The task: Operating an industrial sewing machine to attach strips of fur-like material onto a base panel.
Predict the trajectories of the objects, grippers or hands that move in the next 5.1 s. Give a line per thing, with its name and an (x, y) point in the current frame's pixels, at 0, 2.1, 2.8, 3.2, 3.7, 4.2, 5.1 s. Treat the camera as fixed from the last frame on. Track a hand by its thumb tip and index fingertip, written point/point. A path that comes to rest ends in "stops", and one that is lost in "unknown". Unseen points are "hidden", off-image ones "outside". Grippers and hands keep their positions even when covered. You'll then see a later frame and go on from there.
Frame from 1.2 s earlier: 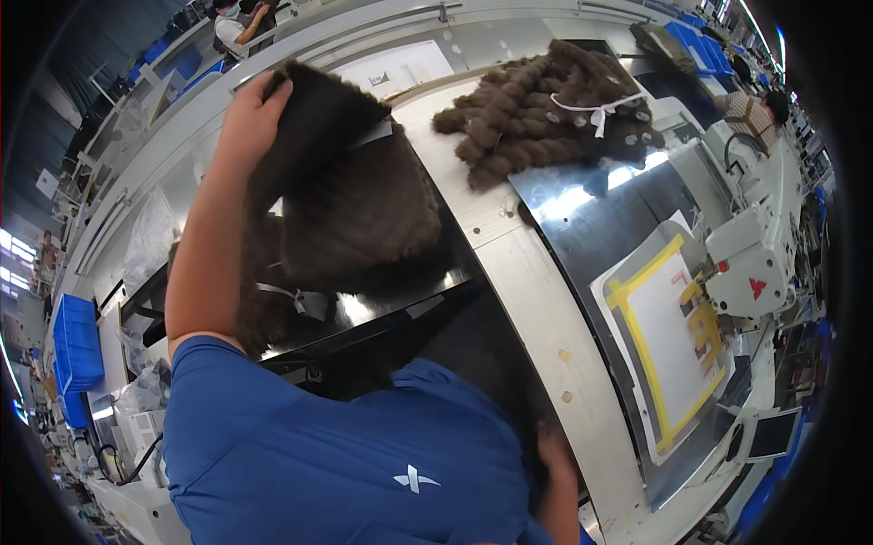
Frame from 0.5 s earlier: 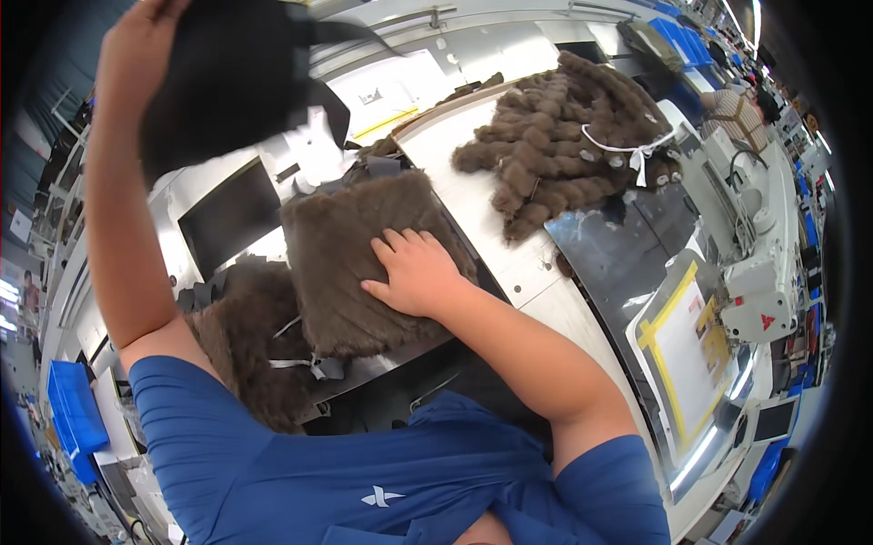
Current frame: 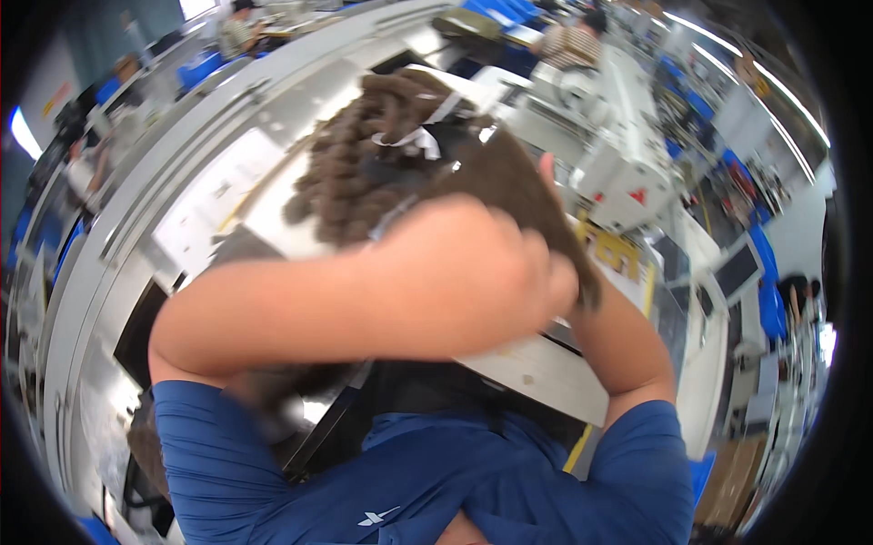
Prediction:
brown chevron fur panel: (511, 198) (557, 337) (548, 340) (551, 334) (553, 333) (558, 333) (565, 333)
left hand: (501, 297)/(530, 268) (547, 214)/(540, 210) (538, 268)/(536, 249) (545, 257)/(548, 245) (543, 246)/(544, 233) (542, 244)/(545, 239) (546, 252)/(552, 243)
right hand: (537, 152)/(459, 170) (636, 270)/(642, 282) (624, 317)/(627, 306) (622, 313)/(631, 302) (625, 299)/(630, 290) (628, 297)/(633, 281) (633, 301)/(632, 283)

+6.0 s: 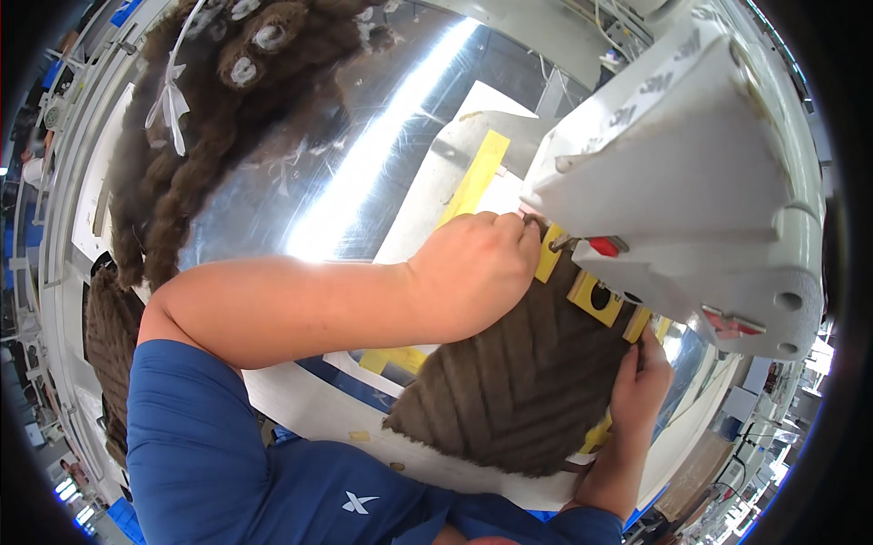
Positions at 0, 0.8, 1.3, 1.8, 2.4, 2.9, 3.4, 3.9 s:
braided brown fur strip: hidden hidden hidden hidden (174, 98) hidden (575, 323) (553, 352)
white ribbon loop: (173, 82) (173, 82) (173, 82) (173, 82) (173, 82) hidden outside (305, 301)
left hand: (510, 265)/(516, 240) (515, 265)/(516, 244) (482, 252)/(492, 241) (493, 226)/(496, 200) (219, 30)/(218, 32) unknown
right hand: (636, 348)/(640, 324) (638, 354)/(644, 332) (628, 347)/(637, 318) (632, 337)/(640, 309) (629, 320)/(640, 294) (633, 324)/(648, 299) (520, 475)/(532, 419) (587, 436)/(604, 411)

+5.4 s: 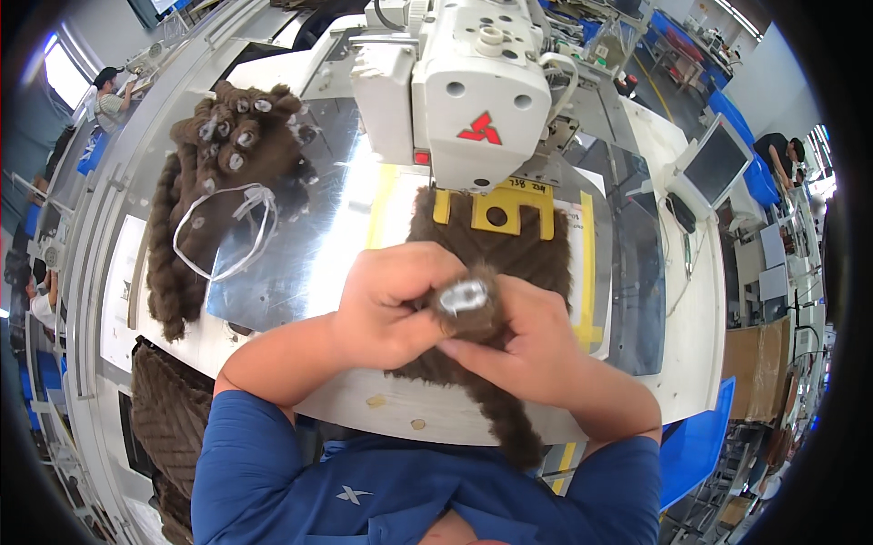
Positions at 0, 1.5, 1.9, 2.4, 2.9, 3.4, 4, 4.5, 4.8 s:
braided brown fur strip: (484, 368) (465, 321) (463, 318) stops
left hand: (466, 319)/(460, 291) (453, 258)/(477, 236) (451, 259)/(471, 230) (445, 247)/(463, 220) (443, 245)/(456, 219) (448, 245)/(456, 227) stops
right hand: (450, 354)/(463, 306) (474, 210)/(480, 211) (479, 208)/(490, 189) (477, 204)/(480, 183) (493, 235)/(488, 216) (486, 250)/(472, 226) stops

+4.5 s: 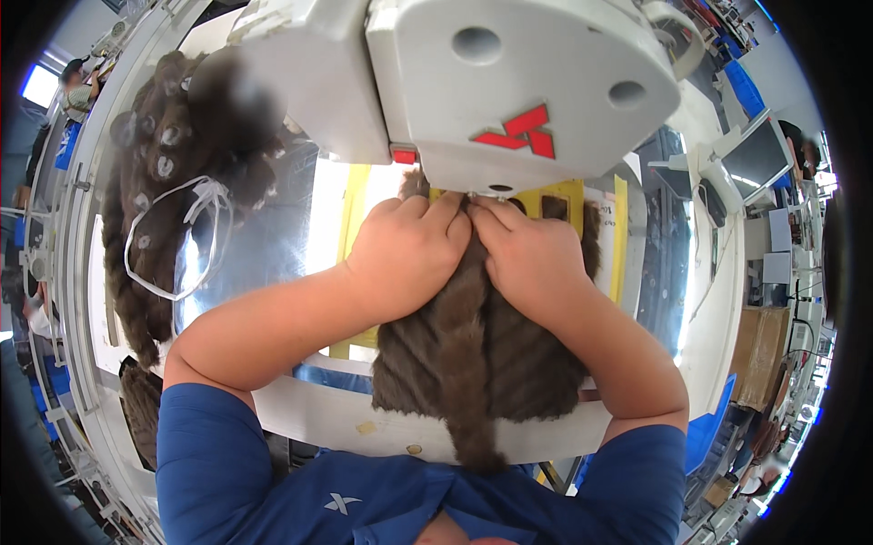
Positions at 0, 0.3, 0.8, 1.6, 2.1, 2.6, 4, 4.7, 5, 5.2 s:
braided brown fur strip: (462, 338) (459, 332) (461, 338) (463, 333) (470, 337) (470, 338) (433, 333) (427, 330) (433, 332) (434, 335)
left hand: (439, 243)/(450, 217) (435, 244)/(446, 218) (436, 244)/(450, 215) (444, 250)/(460, 220) (457, 281)/(486, 240) (453, 271)/(483, 231) (383, 240)/(425, 196) (382, 234)/(418, 186) (389, 248)/(426, 197) (391, 253)/(434, 202)
right hand: (491, 242)/(480, 220) (490, 241)/(481, 221) (491, 239)/(489, 225) (504, 237)/(486, 211) (505, 233)/(491, 209) (504, 226)/(493, 201) (475, 236)/(456, 209) (471, 235)/(458, 213) (474, 245)/(462, 223) (476, 257)/(461, 232)

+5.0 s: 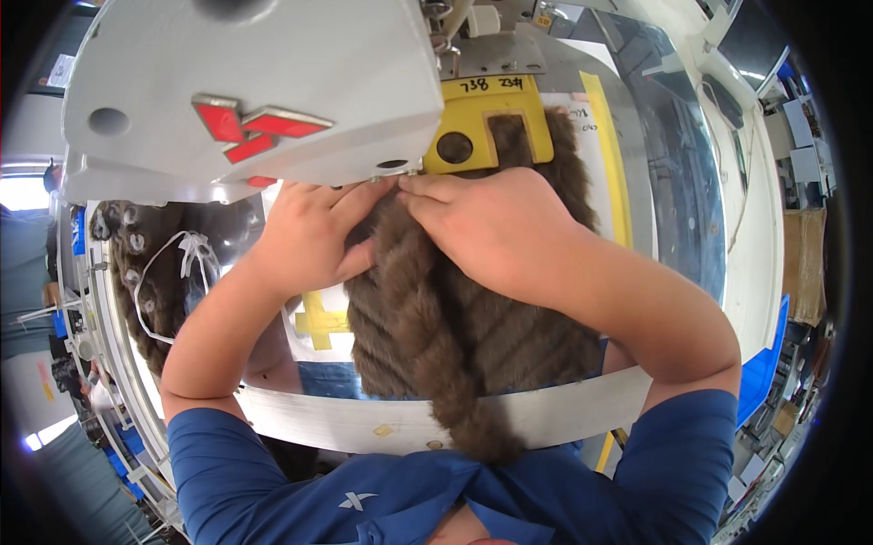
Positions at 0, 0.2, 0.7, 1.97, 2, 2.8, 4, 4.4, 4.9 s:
braided brown fur strip: (423, 327) (423, 331) (438, 333) (345, 373) (313, 382) (354, 396) (323, 340) (367, 394) (381, 390)
left hand: (361, 247)/(382, 183) (362, 253)/(388, 187) (390, 267)/(411, 198) (361, 383)/(355, 364) (345, 393)/(330, 369) (379, 498)/(388, 491) (340, 436)/(351, 422) (422, 414)/(450, 398) (445, 439)/(473, 417)
right hand: (440, 223)/(424, 201) (446, 236)/(425, 212) (474, 247)/(439, 218) (450, 313)/(423, 271) (449, 319)/(421, 278) (374, 443)/(417, 434) (480, 437)/(490, 428) (464, 476)/(475, 418) (470, 471)/(494, 445)

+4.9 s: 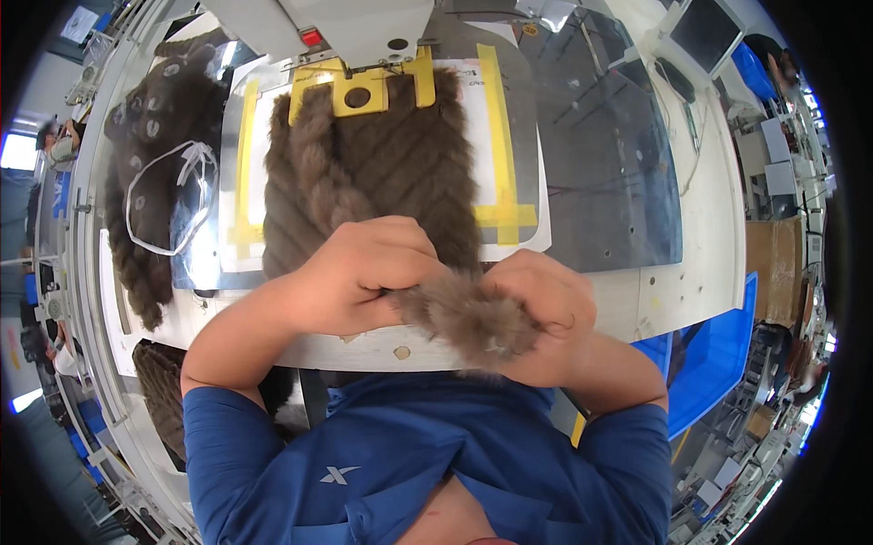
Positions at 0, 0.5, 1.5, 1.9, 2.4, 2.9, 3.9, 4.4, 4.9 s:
braided brown fur strip: (362, 238) (357, 237) (375, 245) (386, 217) (383, 216) (376, 217) (375, 220) (381, 217) (384, 214)
left hand: (419, 317)/(447, 281) (431, 318)/(439, 283) (403, 201)/(445, 161) (388, 147)/(409, 119) (387, 137)/(406, 112) (380, 131)/(403, 104) (381, 124)/(405, 100) (384, 128)/(391, 114) (393, 131)/(397, 114)
right hand: (446, 342)/(471, 292) (448, 317)/(468, 287) (433, 110)/(446, 116) (412, 97)/(419, 76) (407, 89)/(414, 64) (419, 84)/(428, 71) (423, 82)/(433, 71) (425, 79)/(424, 62) (451, 131)/(426, 101)

